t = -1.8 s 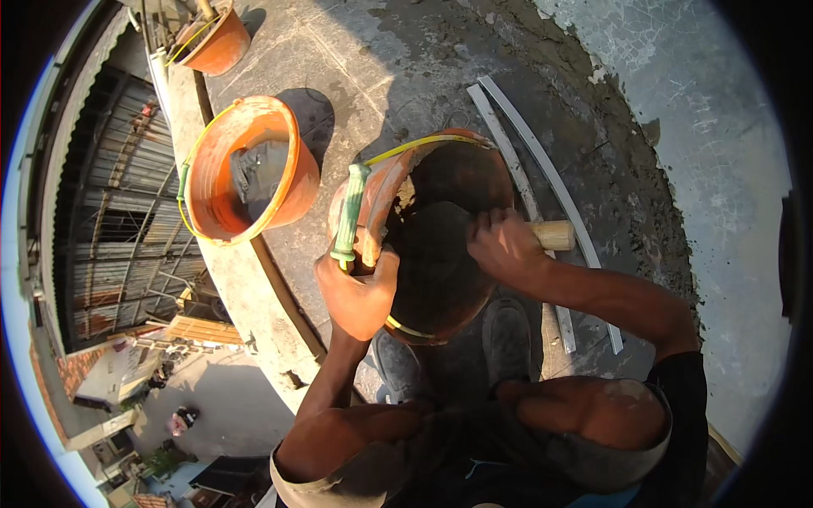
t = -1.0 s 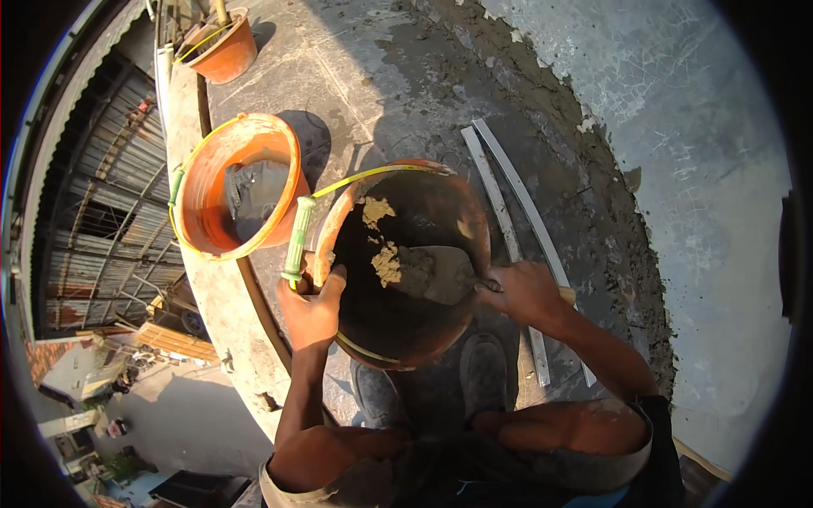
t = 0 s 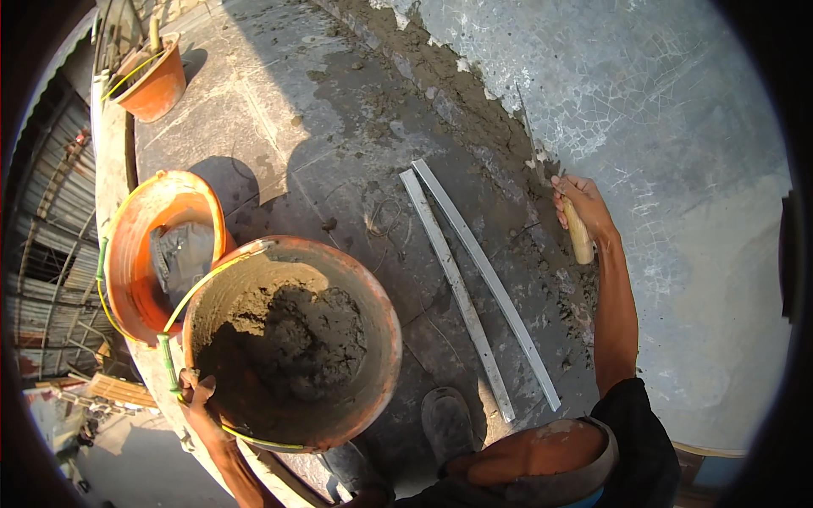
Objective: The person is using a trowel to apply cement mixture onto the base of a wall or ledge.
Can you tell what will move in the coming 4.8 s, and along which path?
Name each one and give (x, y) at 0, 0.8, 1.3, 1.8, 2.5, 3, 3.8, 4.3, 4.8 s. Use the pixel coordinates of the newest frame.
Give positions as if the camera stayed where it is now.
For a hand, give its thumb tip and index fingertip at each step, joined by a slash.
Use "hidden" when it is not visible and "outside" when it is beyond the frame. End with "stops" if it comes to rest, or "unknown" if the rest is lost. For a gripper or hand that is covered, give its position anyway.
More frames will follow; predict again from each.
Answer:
trowel with wooden handle: (544, 175) (490, 163) (531, 176) (466, 320) (419, 311) (399, 372) (574, 222) (526, 205) (557, 196)
orange bucket of cement mix: (292, 343) (286, 347) (289, 342) (288, 340) (341, 356) (339, 368) (288, 342) stops
left hand: (206, 385)/(196, 374) (198, 388)/(189, 373) (204, 381)/(193, 375) (206, 377)/(196, 368) (254, 364)/(268, 373) (258, 385)/(279, 389) (188, 381)/(205, 361) stops
right hand: (550, 178)/(557, 197) (495, 170)/(500, 179) (536, 185)/(545, 189) (511, 334)/(513, 338) (456, 325)/(452, 308) (426, 384)/(441, 366) (573, 222)/(576, 237) (530, 213)/(538, 224) (564, 201)/(565, 212)

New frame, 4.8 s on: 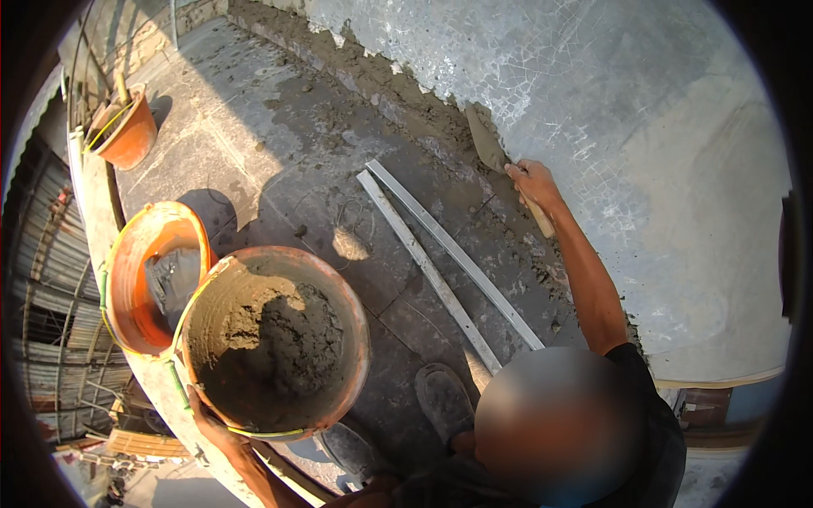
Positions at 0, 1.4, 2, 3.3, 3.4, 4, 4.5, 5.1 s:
trowel with wooden handle: (499, 165) (379, 323) (385, 337) (382, 345) (380, 356) (393, 375) (557, 226) (388, 320)
orange bucket of cement mix: (274, 342) (318, 342) (315, 335) (337, 338) (331, 345) (311, 343) (302, 335) (327, 336)
left hand: (188, 390)/(203, 371) (267, 359)/(285, 362) (217, 370)/(238, 370) (291, 359)/(301, 362) (279, 370)/(292, 373) (218, 384)/(229, 378) (208, 381)/(215, 375) (278, 354)/(293, 368)
right hand: (506, 167)/(510, 178) (411, 318)/(406, 307) (415, 349)/(429, 337) (407, 354)/(394, 339) (405, 369)/(397, 351) (436, 379)/(445, 366) (571, 238)/(573, 252) (422, 323)/(411, 308)

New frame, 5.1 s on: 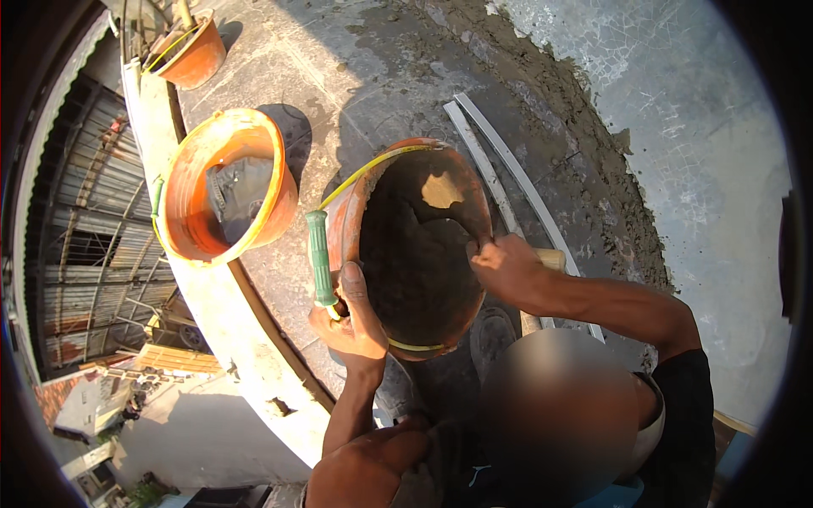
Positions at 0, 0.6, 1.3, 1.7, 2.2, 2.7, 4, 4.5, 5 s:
trowel with wooden handle: (465, 249) (435, 254) (354, 278) (354, 278) (420, 249) (405, 202) (422, 298) (438, 260) (448, 283)
orange bucket of cement mix: (409, 249) (383, 251) (343, 274) (353, 278) (342, 266) (389, 228) (385, 253) stops
left hand: (354, 261)/(364, 280) (315, 286)/(324, 296) (286, 332)/(299, 332) (286, 332)/(296, 334) (279, 302)/(288, 307) (328, 250)/(321, 255) (324, 281)/(313, 278) (332, 276)/(323, 275) (336, 290)/(321, 280)
right hand: (496, 260)/(487, 243) (465, 259)/(461, 244) (245, 185)/(260, 189) (231, 229)/(256, 237) (425, 254)/(429, 241) (409, 227)/(413, 214) (427, 313)/(438, 297) (467, 266)/(457, 249) (461, 299)/(471, 284)

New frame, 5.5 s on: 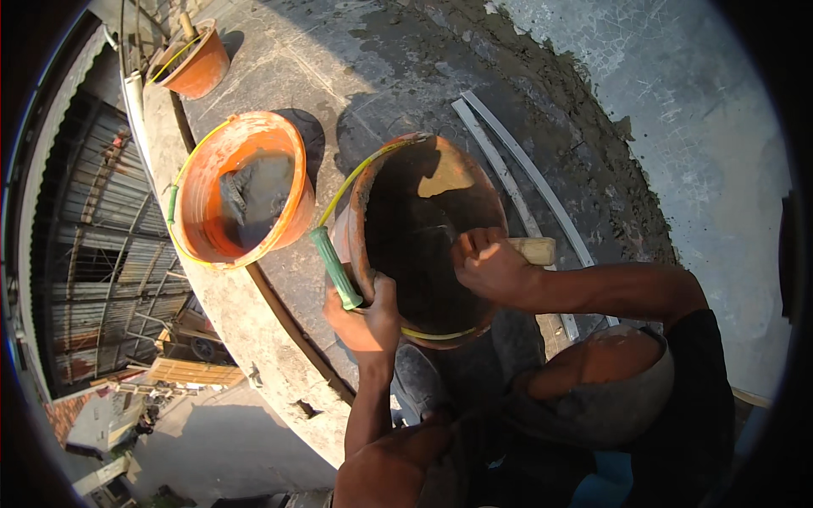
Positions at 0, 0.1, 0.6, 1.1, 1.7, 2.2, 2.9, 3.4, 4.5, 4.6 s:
trowel with wooden handle: (455, 248) (472, 266) (468, 253) (477, 182) (469, 241) (485, 254) (464, 245) (460, 239) (442, 272) (445, 267)
orange bucket of cement mix: (422, 241) (418, 241) (434, 249) (438, 240) (425, 237) (426, 248) (424, 238) (424, 233) (415, 250) (416, 243)
left hand: (378, 277)/(364, 272) (370, 278)/(358, 273) (386, 297)/(374, 294) (404, 271)/(392, 270) (366, 273)/(358, 271) (392, 284)/(380, 285) (358, 259)/(347, 258) (360, 235)/(350, 232) (382, 265)/(369, 258) (375, 260)/(363, 254)
right hand: (476, 266)/(473, 250) (497, 273)/(496, 260) (488, 270)/(493, 263) (488, 205)/(487, 193) (485, 268)/(491, 251) (500, 279)/(506, 263) (487, 268)/(483, 259) (487, 249)/(481, 237) (451, 270)/(461, 285) (454, 264)/(465, 280)

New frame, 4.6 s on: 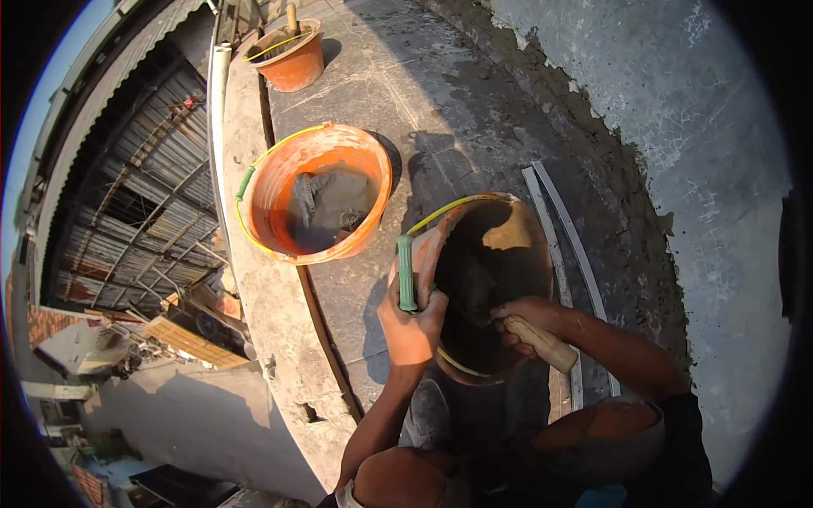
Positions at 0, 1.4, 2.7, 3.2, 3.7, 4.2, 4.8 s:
trowel with wooden handle: (493, 315) (547, 265) (516, 328) (546, 312) (529, 340) (535, 343) (575, 398)
orange bucket of cement mix: (475, 287) (486, 283) (491, 297) (491, 294) (492, 297) (495, 298) (440, 287)
left hand: (435, 293)/(425, 285) (437, 288)/(427, 285) (451, 306)/(439, 301) (453, 312)/(441, 306) (441, 305)/(429, 302) (443, 308)/(431, 303) (356, 291)/(349, 274)
right hand: (498, 315)/(503, 330) (555, 300)/(560, 288) (530, 345)/(534, 338) (556, 326)/(564, 320) (543, 352)/(557, 346) (550, 357)/(560, 353) (602, 402)/(603, 398)

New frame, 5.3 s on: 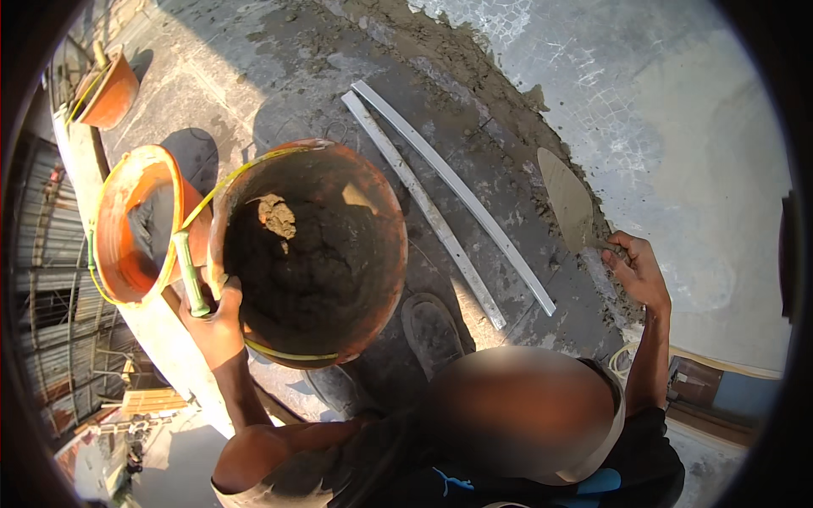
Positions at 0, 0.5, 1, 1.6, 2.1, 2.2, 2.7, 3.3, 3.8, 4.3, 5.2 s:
trowel with wooden handle: (589, 236) (391, 283) (438, 327) (568, 198) (578, 178) (589, 181) (502, 230) (528, 147) (567, 196) (570, 142) (406, 272)
orange bucket of cement mix: (307, 253) (311, 274) (299, 264) (313, 254) (311, 258) (312, 255) (307, 254) (314, 262) (302, 256) (303, 258) (302, 265)
left hand: (229, 287)/(219, 282) (269, 287)/(257, 282) (218, 295)/(206, 290) (232, 282)/(216, 276) (230, 286)/(215, 280) (230, 283)/(214, 278) (227, 282)/(213, 281) (237, 291)/(223, 288) (214, 289)/(198, 270) (215, 301)/(203, 290) (275, 279)/(264, 276)
right hand: (600, 255)/(604, 258) (411, 298)/(414, 278) (472, 319)/(478, 308) (577, 199)/(581, 208) (587, 185)/(590, 197) (598, 190)/(602, 199) (532, 215)/(537, 230) (537, 153)/(541, 165) (576, 212)/(587, 207) (577, 158)/(577, 174) (431, 287)/(438, 269)

